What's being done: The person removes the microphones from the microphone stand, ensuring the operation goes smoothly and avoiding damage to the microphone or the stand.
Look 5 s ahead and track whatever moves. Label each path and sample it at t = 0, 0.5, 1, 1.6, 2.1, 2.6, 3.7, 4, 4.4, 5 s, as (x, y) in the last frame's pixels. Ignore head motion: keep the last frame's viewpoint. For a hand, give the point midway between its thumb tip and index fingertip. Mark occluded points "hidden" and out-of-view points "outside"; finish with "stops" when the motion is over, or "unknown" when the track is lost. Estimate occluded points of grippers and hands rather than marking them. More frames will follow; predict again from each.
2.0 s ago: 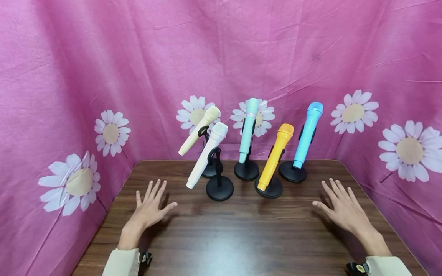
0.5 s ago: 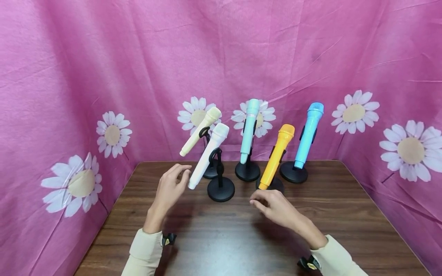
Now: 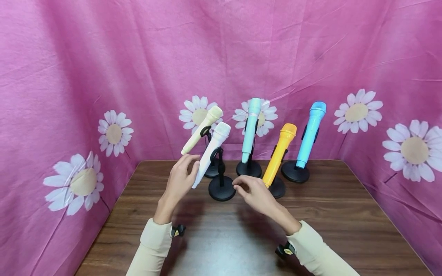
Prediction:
white microphone: (210, 156) (210, 156) (210, 155) (210, 155) (211, 155) (212, 156) (226, 165) (230, 168) stops
black microphone stand: (222, 178) (222, 178) (222, 178) (222, 178) (223, 182) (225, 187) (237, 197) (240, 199) stops
left hand: (203, 160) (208, 151) (219, 147) (220, 148) (220, 150) (221, 153) (235, 166) (239, 168) stops
right hand: (237, 188) (230, 172) (224, 164) (221, 168) (223, 171) (225, 177) (237, 191) (241, 193) stops

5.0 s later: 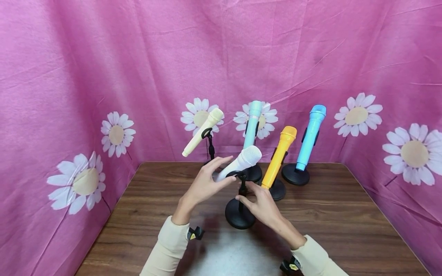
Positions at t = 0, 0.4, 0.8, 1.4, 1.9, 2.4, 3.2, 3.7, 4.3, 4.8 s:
white microphone: (232, 169) (233, 169) (232, 170) (231, 172) (231, 175) stops
left hand: (239, 169) (241, 172) (240, 173) (238, 173) (238, 176) (238, 178) (236, 173) (238, 163) (242, 167) (243, 167)

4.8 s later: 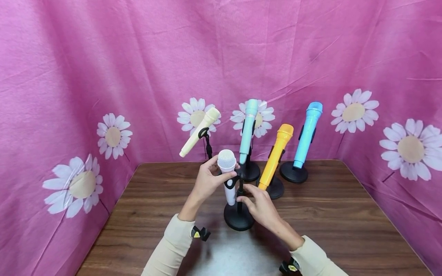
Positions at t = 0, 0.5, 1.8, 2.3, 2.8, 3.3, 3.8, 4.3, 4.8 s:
white microphone: (229, 176) (229, 175) (226, 169) (225, 164) (225, 158) (224, 152) (223, 146) (220, 143) (202, 133)
left hand: (240, 167) (240, 165) (237, 156) (235, 150) (235, 143) (234, 134) (234, 128) (228, 122) (205, 109)

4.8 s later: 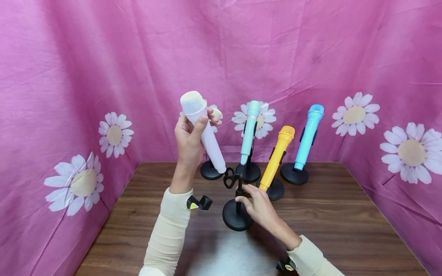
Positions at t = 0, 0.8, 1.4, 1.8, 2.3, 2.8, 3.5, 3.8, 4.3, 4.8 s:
white microphone: (206, 133) (188, 140) (172, 150) (163, 154) (158, 162) (152, 177) (145, 190) (144, 193) (140, 199) (138, 206)
left hand: (209, 109) (190, 116) (176, 127) (168, 132) (166, 140) (162, 153) (155, 172) (152, 177) (151, 185) (148, 191)

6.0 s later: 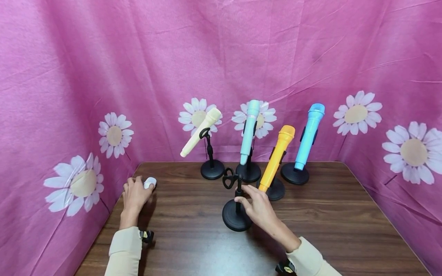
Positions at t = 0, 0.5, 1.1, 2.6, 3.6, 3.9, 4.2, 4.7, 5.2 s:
left hand: (148, 182) (165, 168) (214, 165) (236, 177) stops

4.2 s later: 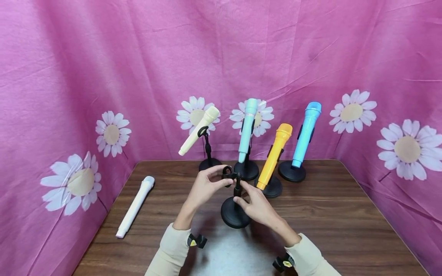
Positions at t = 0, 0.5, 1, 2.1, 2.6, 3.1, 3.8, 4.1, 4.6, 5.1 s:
left hand: (235, 175) (236, 175) (236, 174) (236, 174) (236, 174) (235, 176) (235, 183) stops

